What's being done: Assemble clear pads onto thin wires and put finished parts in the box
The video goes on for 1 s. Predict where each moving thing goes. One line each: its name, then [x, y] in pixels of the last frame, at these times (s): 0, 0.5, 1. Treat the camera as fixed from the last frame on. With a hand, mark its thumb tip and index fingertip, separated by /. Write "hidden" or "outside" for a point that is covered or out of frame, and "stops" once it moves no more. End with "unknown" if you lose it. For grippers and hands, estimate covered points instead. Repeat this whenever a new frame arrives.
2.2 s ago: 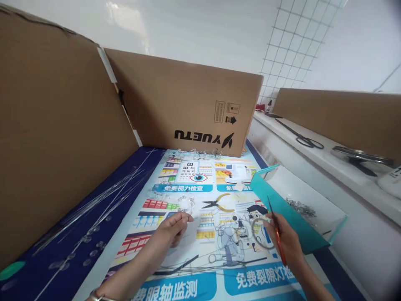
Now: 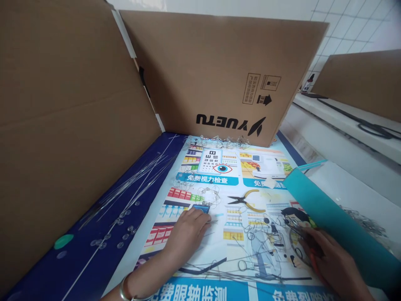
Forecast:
short thin wire piece: [213, 217] [209, 223] [197, 229]
left hand: [208, 222]/[212, 224] [204, 218]/[209, 220] [184, 207]/[188, 204]
right hand: [314, 249]/[304, 230] [311, 246]/[304, 230] [305, 243]/[305, 228]

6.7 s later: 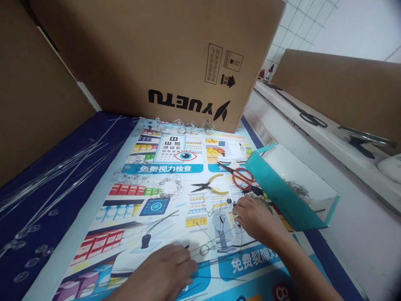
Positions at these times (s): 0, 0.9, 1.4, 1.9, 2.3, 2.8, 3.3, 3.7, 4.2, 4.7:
short thin wire piece: hidden hidden hidden hidden hidden [220, 213] [179, 245] [180, 245] [180, 238] [180, 245]
left hand: [191, 276]/[192, 280] [189, 277]/[204, 263] [187, 265]/[197, 259] [193, 268]/[195, 269] [193, 270]/[192, 274] [183, 260]/[191, 259] [175, 248]/[172, 261] [173, 249]/[168, 261] [168, 246]/[163, 257] [176, 255]/[169, 266]
right hand: [238, 216]/[238, 217] [238, 211]/[238, 214] [235, 213]/[225, 210] unknown

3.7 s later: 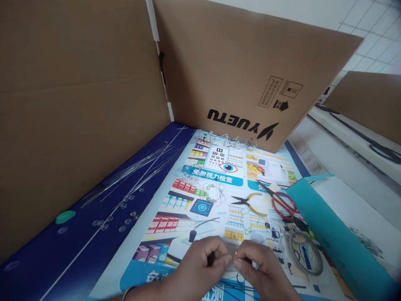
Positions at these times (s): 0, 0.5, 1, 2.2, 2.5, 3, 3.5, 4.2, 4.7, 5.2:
short thin wire piece: [233, 255] [234, 248] [233, 255] [230, 254] [233, 253] [234, 246] [222, 240] [207, 225] [208, 224] [212, 221]
left hand: [227, 257]/[222, 266] [225, 251]/[220, 261] [231, 264]/[225, 272] [223, 256]/[226, 262] [225, 253]/[222, 264] [221, 249]/[218, 259] [209, 239]/[206, 249] [193, 227]/[195, 234] [195, 224]/[199, 226] [200, 227]/[202, 231]
right hand: [236, 259]/[242, 271] [238, 251]/[241, 264] [237, 257]/[235, 265] [237, 259]/[234, 268] [242, 257]/[237, 265] [250, 247]/[248, 258] [237, 241]/[231, 243] [220, 225]/[217, 233] [219, 226]/[216, 231] [222, 227]/[218, 220]

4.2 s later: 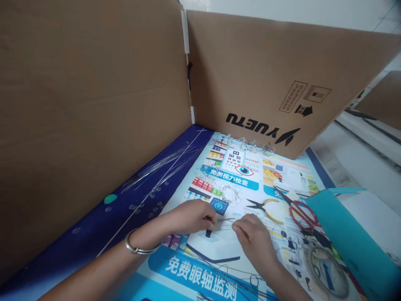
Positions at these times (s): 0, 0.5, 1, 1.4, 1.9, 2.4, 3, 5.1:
left hand: [213, 223]/[214, 229] [214, 221]/[217, 223] [218, 224]/[219, 228] [217, 225]/[218, 228] [213, 215]/[215, 217] [213, 221]/[213, 221] [213, 219]/[212, 223] unknown
right hand: [237, 226]/[234, 233] [236, 226]/[232, 230] [239, 227]/[235, 220] [239, 227]/[235, 227] [241, 226]/[234, 230] [242, 225]/[236, 223] [241, 228]/[238, 230] [249, 247]/[247, 245]

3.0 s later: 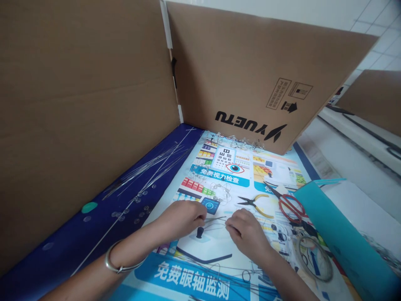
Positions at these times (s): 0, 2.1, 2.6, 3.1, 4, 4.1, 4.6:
right hand: [231, 225]/[228, 228] [239, 243]/[237, 242] [309, 224]/[298, 214] [330, 211]/[322, 213] [300, 242]/[293, 237] [299, 250]/[291, 243] [305, 260]/[302, 263]

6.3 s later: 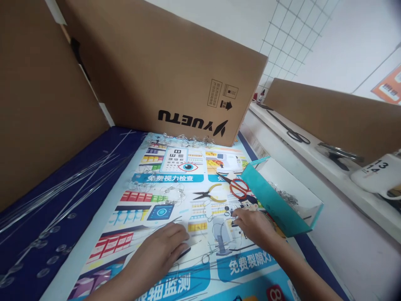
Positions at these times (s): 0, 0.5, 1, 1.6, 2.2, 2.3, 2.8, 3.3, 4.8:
short thin wire piece: [231, 220] [180, 224] [159, 222] [158, 224] [169, 218] [169, 218] [167, 220] hidden hidden
left hand: [187, 243]/[191, 242] [171, 230]/[177, 227] [147, 218]/[150, 225] [138, 220]/[141, 224] [152, 226]/[157, 225] [152, 227]/[158, 226] [152, 227]/[157, 227] [155, 224]/[157, 227] [166, 227]/[163, 230]
right hand: [237, 219]/[235, 218] [193, 220]/[192, 225] [174, 215]/[173, 219] [174, 220]/[171, 223] [182, 217]/[181, 220] [181, 217]/[180, 221] [178, 217]/[181, 219] [186, 200]/[191, 203] [237, 214]/[237, 217]

